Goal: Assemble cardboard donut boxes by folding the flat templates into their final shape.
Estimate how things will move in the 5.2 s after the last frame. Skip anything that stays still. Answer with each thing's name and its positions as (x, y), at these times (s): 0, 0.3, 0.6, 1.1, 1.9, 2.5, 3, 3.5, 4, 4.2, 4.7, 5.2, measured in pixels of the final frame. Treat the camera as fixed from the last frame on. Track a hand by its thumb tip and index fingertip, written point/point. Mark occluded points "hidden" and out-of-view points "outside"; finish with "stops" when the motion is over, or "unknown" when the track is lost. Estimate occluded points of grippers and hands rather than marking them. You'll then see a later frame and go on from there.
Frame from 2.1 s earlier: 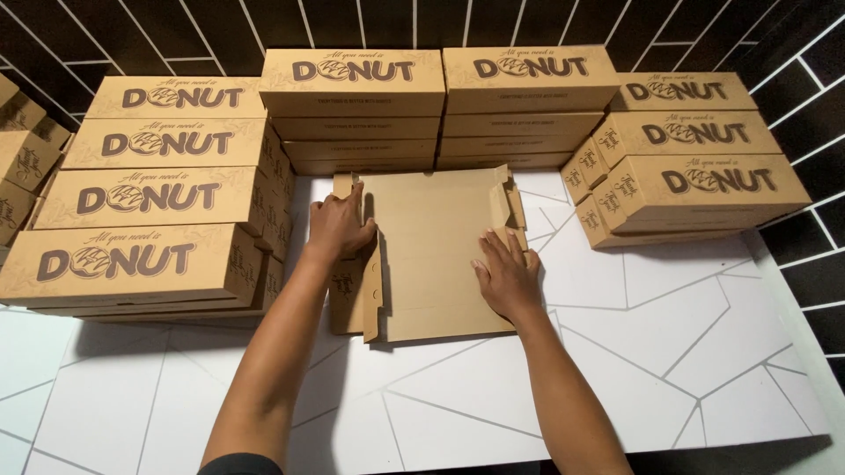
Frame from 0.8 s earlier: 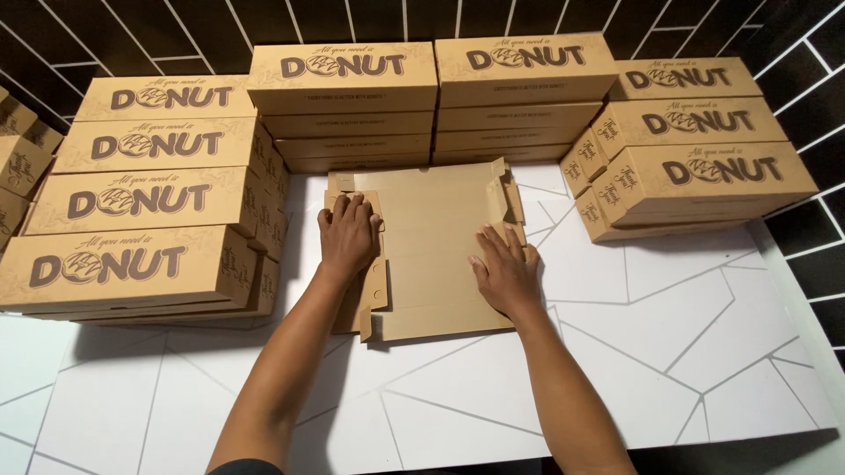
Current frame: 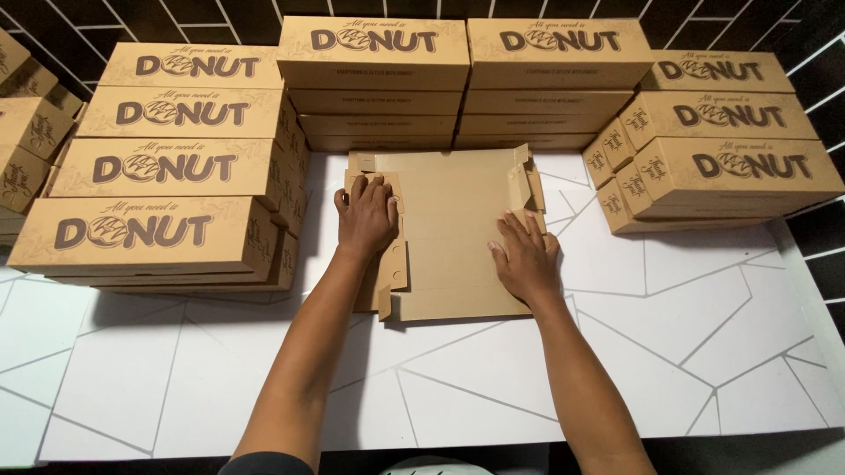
left hand: (392, 199)/(388, 191) (391, 201)/(383, 206) (388, 200)/(383, 188) (394, 202)/(383, 204) (392, 201)/(386, 189) (393, 200)/(389, 192) (391, 201)/(388, 202) (388, 203)/(387, 198) (391, 203)/(387, 203) (390, 202)/(383, 204) (392, 201)/(386, 208) (389, 202)/(382, 214)

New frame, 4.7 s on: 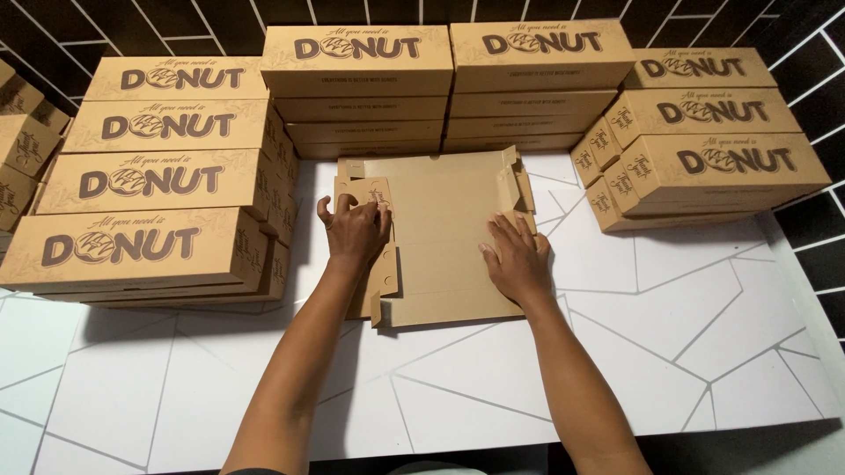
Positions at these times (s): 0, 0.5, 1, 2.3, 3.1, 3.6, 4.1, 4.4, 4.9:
left hand: (382, 206)/(376, 213) (380, 207)/(373, 220) (391, 207)/(380, 191) (391, 191)/(381, 171) (393, 195)/(383, 188) (393, 193)/(382, 180) stops

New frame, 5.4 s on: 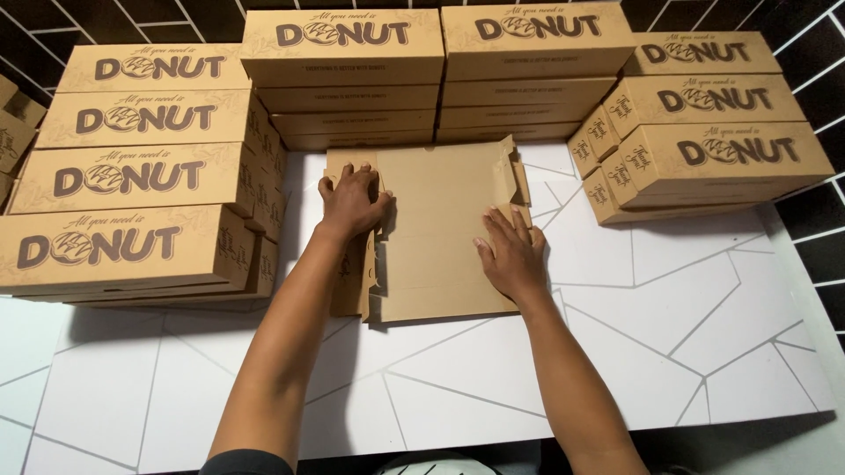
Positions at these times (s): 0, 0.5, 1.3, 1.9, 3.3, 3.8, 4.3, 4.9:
flat cardboard donut box template: (436, 232) (441, 235) (438, 222) (433, 213) (431, 212) (434, 211) stops
left hand: (389, 193)/(377, 175) (420, 327)/(424, 293) (382, 295)/(373, 294) (405, 311)/(419, 290) (419, 301)/(426, 276) (406, 303)/(414, 280) (396, 306)/(403, 286) (345, 293)/(356, 265)
right hand: (478, 240)/(486, 221) (503, 267)/(490, 236) (528, 289)/(530, 287) (497, 282)/(492, 275) (448, 301)/(446, 278) (463, 298)/(457, 276) (489, 295)/(482, 277) (531, 283)/(533, 259)

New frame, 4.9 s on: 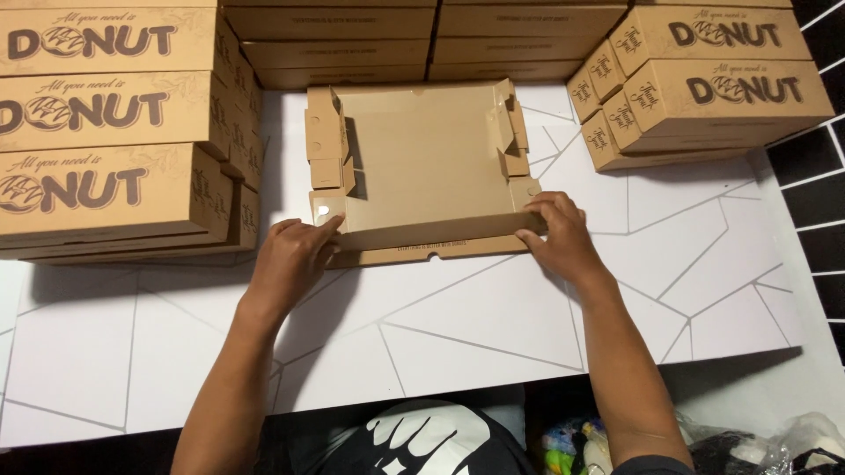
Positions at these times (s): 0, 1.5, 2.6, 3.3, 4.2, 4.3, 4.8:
flat cardboard donut box template: (425, 164) (421, 171) (409, 170) stops
left hand: (328, 248)/(339, 219) (364, 248)/(384, 238) (487, 213)/(503, 203) (504, 213)/(498, 213) stops
right hand: (521, 235)/(524, 211) (522, 249)/(539, 200) (506, 238)/(507, 217) (539, 228)/(538, 213) (517, 211)/(521, 196) (516, 212)/(522, 198) (517, 213)/(527, 201)

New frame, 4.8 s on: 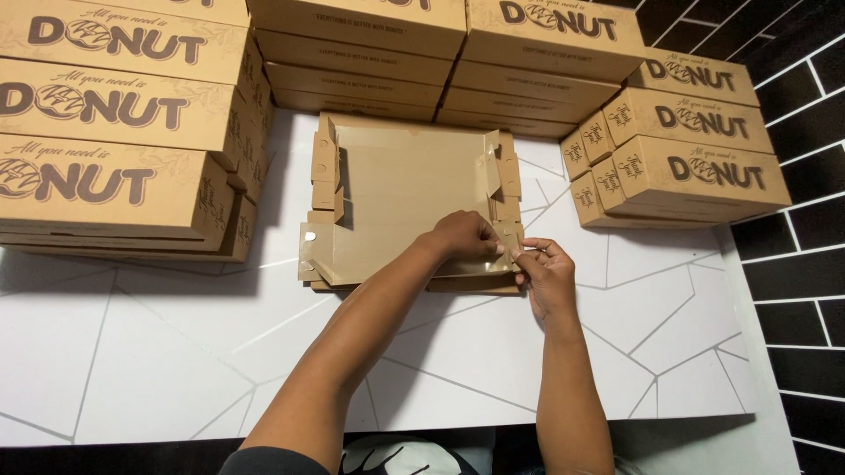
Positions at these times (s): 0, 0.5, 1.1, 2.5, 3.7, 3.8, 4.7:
flat cardboard donut box template: (412, 203) (412, 203) (411, 205) (403, 218) (407, 215) stops
left hand: (500, 249)/(497, 252) (501, 251)/(498, 250) (497, 254)/(490, 226) (457, 286)/(437, 283) (444, 273)/(430, 285) (445, 273)/(431, 286) (467, 272)/(449, 283)
right hand: (513, 254)/(523, 244) (515, 255)/(516, 251) (503, 276)/(521, 245) (462, 266)/(457, 271) (453, 258)/(448, 262) (452, 260)/(449, 265) (471, 264)/(464, 264)

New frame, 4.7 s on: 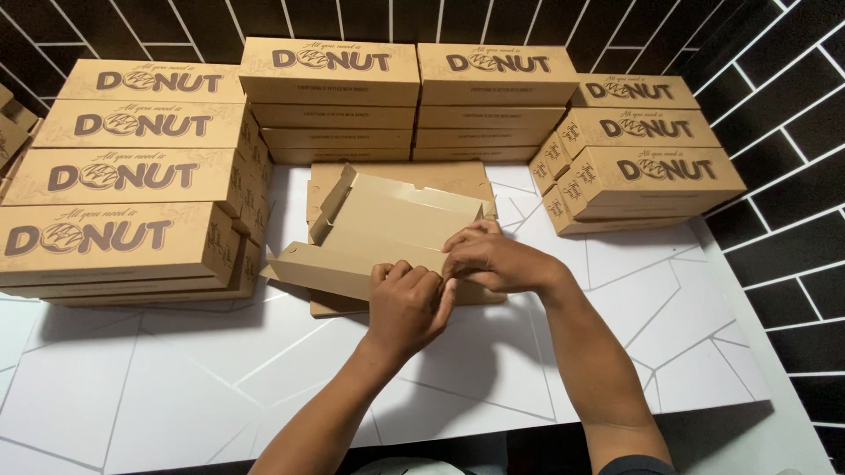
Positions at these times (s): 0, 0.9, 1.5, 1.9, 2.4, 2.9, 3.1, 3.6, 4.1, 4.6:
flat cardboard donut box template: (389, 237) (419, 234) (427, 235) (429, 234) (432, 231) (435, 233) (434, 234) (428, 237) (410, 232) (410, 236)
left hand: (450, 284)/(436, 295) (364, 307)/(368, 303) (351, 304)/(354, 297) (356, 291)/(337, 252) (353, 293)/(366, 269) (375, 299)/(370, 295) (374, 307)/(370, 303) (390, 304)/(383, 302) (395, 285)/(380, 290) (396, 288)/(386, 292)
right hand: (455, 278)/(449, 279) (469, 284)/(468, 284) (402, 313)/(396, 300) (378, 311)/(374, 303) (387, 309)/(379, 306) (398, 315)/(393, 307) (399, 314)/(390, 306) (421, 309)/(410, 306) (423, 287)/(420, 288) (417, 289)/(415, 293)

